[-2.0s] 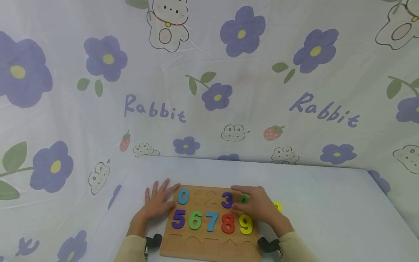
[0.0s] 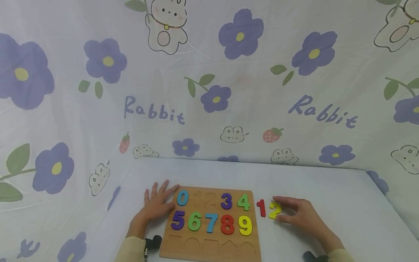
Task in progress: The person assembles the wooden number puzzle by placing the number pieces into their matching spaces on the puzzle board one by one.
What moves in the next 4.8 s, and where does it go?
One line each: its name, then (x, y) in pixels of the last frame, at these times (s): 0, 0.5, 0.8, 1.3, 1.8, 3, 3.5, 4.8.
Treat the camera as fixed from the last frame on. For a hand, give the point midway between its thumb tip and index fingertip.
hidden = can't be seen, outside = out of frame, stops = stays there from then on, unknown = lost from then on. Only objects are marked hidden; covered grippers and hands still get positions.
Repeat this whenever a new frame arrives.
yellow number 2 piece: (275, 210) (275, 209) (268, 203) (240, 192) (217, 191) (211, 199) stops
right hand: (271, 201) (271, 201) (265, 195) (240, 186) (219, 185) (211, 193) (217, 190) (258, 198)

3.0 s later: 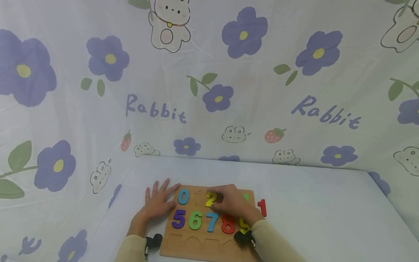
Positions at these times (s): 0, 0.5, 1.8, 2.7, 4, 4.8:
red number 1 piece: (263, 207) (263, 207) (263, 207) (261, 206) (201, 196) (198, 198)
right hand: (212, 192) (218, 189) (259, 198) (258, 197) (204, 187) (200, 191)

